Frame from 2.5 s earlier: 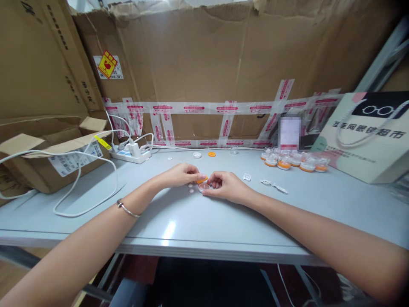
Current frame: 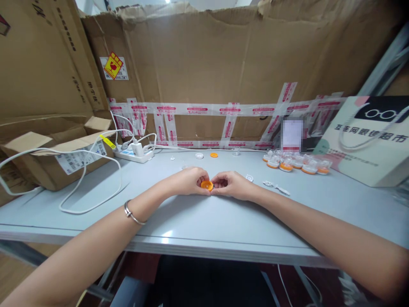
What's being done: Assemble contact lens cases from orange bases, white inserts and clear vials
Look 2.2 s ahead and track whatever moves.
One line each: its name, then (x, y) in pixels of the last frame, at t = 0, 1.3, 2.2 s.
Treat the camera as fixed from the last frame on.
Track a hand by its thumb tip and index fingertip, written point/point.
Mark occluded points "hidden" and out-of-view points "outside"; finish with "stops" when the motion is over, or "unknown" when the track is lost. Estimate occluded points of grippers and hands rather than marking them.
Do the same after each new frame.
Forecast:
round orange base: (207, 185) (209, 171) (210, 168)
left hand: (210, 194)/(209, 187) (210, 178)/(212, 171) (212, 175)/(210, 168)
right hand: (210, 193)/(210, 189) (215, 173)/(210, 170) (215, 167)/(211, 165)

